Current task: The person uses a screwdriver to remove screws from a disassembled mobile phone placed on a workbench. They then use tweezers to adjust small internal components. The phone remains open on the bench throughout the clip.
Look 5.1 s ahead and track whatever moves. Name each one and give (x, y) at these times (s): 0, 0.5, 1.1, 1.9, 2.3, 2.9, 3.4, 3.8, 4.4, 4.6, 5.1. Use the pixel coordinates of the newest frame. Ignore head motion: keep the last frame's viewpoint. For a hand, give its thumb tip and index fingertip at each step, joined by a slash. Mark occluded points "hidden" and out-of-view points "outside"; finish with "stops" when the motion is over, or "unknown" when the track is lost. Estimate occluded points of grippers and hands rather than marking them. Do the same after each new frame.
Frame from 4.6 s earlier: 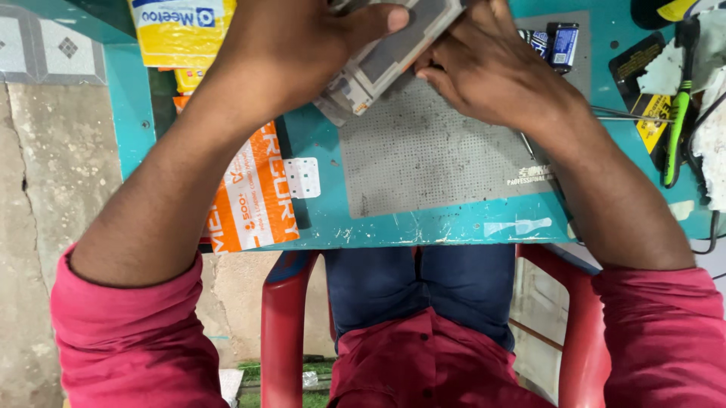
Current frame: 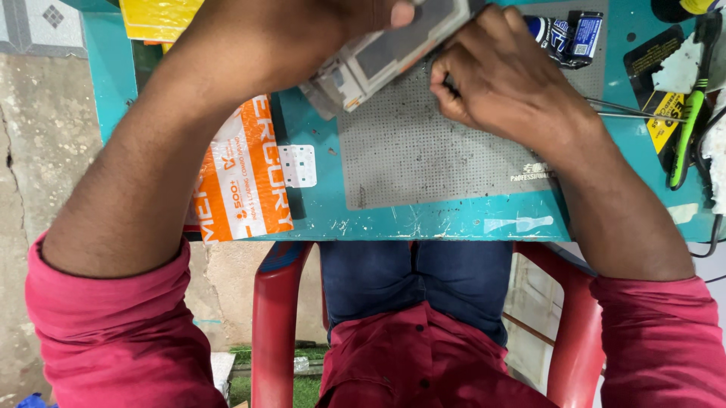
disassembled mobile phone: (383, 48) (352, 56) (359, 42) (364, 44) (366, 42) (361, 65) (389, 97) (414, 133) (414, 141) (414, 143) (417, 134)
left hand: (401, 16)/(371, 14) (376, 50)/(350, 5) (375, 13)/(335, 15) (381, 21)/(344, 13) (381, 17)/(343, 15) (376, 61)/outside (397, 113)/(378, 81) (415, 154)/(398, 114) (412, 154)/(421, 90) (411, 155)/(412, 94) (414, 181)/(419, 100)
right hand: (436, 85)/(455, 72) (434, 65)/(448, 59) (432, 76)/(427, 75) (444, 64)/(439, 63) (451, 74)/(439, 78) (451, 66)/(455, 71) (468, 62)/(468, 64) (507, 95)/(500, 73) (492, 161)/(467, 120) (485, 157)/(468, 105) (617, 57)/(642, 37)

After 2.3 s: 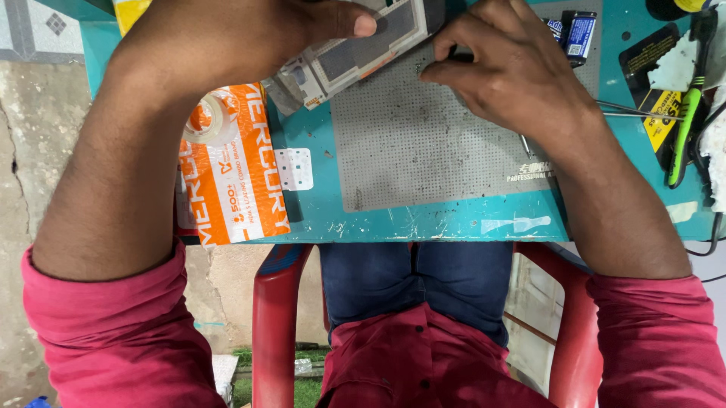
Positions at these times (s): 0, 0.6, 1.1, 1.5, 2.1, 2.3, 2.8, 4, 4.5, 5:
disassembled mobile phone: (356, 45) (354, 67) (382, 99) (409, 134) (409, 142) (409, 144) (412, 135) stops
metal tweezers: (625, 112) (625, 112) (625, 112) (625, 112) (625, 112) (625, 112) (625, 112) (609, 196) (525, 223) (523, 216)
left hand: (370, 21)/(333, 18) (367, 65)/(347, 3) (390, 115)/(371, 83) (411, 155)/(393, 115) (408, 155)/(415, 91) (407, 156)/(407, 95) (410, 182)/(414, 101) stops
right hand: (446, 74)/(433, 78) (445, 66)/(449, 71) (462, 62)/(461, 64) (501, 94)/(493, 73) (488, 161)/(462, 120) (480, 157)/(463, 105) (613, 54)/(637, 33) (593, 216)/(592, 180) (494, 188)/(500, 171) (489, 179)/(496, 162)

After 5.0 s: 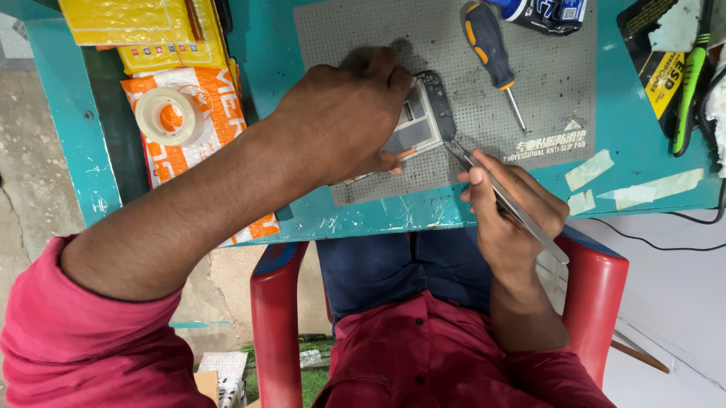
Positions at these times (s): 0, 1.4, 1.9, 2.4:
metal tweezers: (508, 204) (493, 214) (495, 201) (483, 191)
right hand: (472, 165)/(478, 146) (463, 179)/(476, 160) (463, 153)/(476, 136) (457, 143)/(468, 126)

